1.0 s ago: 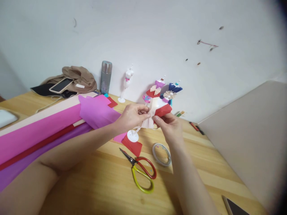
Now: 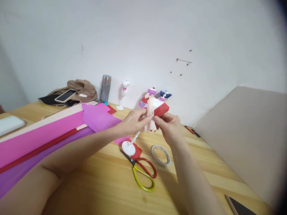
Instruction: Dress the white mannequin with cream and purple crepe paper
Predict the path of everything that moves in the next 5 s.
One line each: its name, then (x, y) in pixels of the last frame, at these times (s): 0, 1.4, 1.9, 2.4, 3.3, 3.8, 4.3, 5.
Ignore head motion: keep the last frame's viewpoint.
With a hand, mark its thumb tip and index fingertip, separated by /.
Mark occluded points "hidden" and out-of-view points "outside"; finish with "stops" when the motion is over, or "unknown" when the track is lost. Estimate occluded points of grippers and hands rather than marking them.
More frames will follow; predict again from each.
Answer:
cream crepe paper piece: (150, 117) (143, 123) (142, 124) (141, 124) (141, 125) (146, 124) stops
right hand: (151, 117)/(151, 117) (149, 121)/(151, 121) (149, 120)/(151, 123) (149, 120)/(150, 122) (149, 118)/(149, 118) (150, 118)/(151, 120) (145, 121)/(151, 123) (145, 121)/(151, 124)

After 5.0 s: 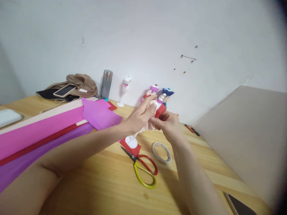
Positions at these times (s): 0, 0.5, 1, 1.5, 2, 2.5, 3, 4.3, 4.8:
left hand: (156, 103)/(162, 96) (146, 115)/(148, 112) (146, 114)/(143, 119) (147, 114)/(146, 119) (147, 110)/(143, 115) (146, 107)/(150, 100) (152, 103)/(158, 101) (154, 115)/(162, 98) unknown

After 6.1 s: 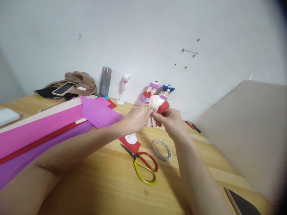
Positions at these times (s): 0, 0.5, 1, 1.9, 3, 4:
white mannequin with red paper bodice: (157, 109) (156, 108) (156, 109) (156, 108) (152, 110) (150, 117)
cream crepe paper piece: (152, 114) (152, 114) (151, 113) (152, 109) (146, 111) (142, 122)
left hand: (153, 109)/(151, 119) (154, 108)/(150, 117) (153, 115)/(153, 116) (153, 116)/(155, 117) (156, 117)/(155, 116) (153, 123)/(157, 122)
right hand: (149, 112)/(156, 118) (150, 113)/(156, 119) (156, 109)/(158, 118) (153, 109)/(155, 116) (154, 113)/(160, 92) (164, 106)/(164, 109)

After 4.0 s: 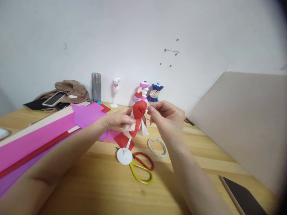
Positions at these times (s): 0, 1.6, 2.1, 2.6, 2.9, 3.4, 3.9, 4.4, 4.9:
white mannequin with red paper bodice: (137, 118) (142, 109) stops
cream crepe paper piece: (129, 124) (138, 106) (141, 108) (140, 109) (140, 109) (137, 115) (139, 113) (138, 115) (137, 118)
left hand: (138, 124)/(145, 121) (143, 116)/(143, 113) (142, 118)/(141, 115) (143, 117)/(142, 114) (142, 122)/(144, 116) (134, 111)/(131, 113) (138, 114)/(134, 116) (135, 111)/(133, 116) (136, 111)/(136, 106)
right hand: (147, 107)/(148, 109) (137, 114)/(139, 110) (138, 114)/(141, 110) stops

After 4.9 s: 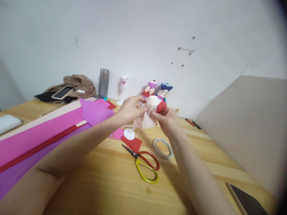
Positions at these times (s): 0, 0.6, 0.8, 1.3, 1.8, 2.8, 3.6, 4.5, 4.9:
cream crepe paper piece: (147, 116) (146, 116) (146, 116) (150, 112) (153, 113) (151, 114) hidden hidden hidden
small purple crepe paper sheet: (96, 112) (96, 112) (96, 112) (96, 112) (104, 120) (130, 128) (142, 135) stops
left hand: (146, 109)/(146, 104) (146, 111)/(151, 109) (145, 111)/(150, 109) (124, 102)/(128, 96) (104, 111)/(106, 108) (142, 108)/(147, 108) (152, 108)/(154, 94) stops
right hand: (148, 113)/(152, 110) (149, 113)/(152, 110) (149, 113)/(152, 110) (154, 110)/(158, 107) (155, 111)/(160, 109) (151, 111)/(154, 108) (147, 113)/(151, 110) stops

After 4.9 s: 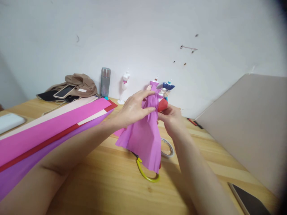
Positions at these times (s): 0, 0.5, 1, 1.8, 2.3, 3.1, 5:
white mannequin with red paper bodice: (161, 106) (161, 106) (158, 107) (165, 106) (162, 108) (161, 107) (155, 109)
cream crepe paper piece: hidden hidden (150, 112) (157, 111) (158, 111) (154, 112) (147, 115)
small purple crepe paper sheet: (144, 134) (144, 134) (129, 133) (121, 137) (101, 81) (100, 108) hidden
left hand: (151, 107)/(158, 92) (151, 107)/(158, 92) (147, 96)/(139, 103) (143, 125)/(137, 124) (97, 65)/(95, 62) (153, 106)/(154, 103) unknown
right hand: (148, 111)/(153, 110) (150, 111)/(153, 110) (152, 111)/(156, 107) (162, 108)/(165, 106) (161, 110)/(163, 106) (157, 109)/(159, 105) (150, 112)/(154, 110)

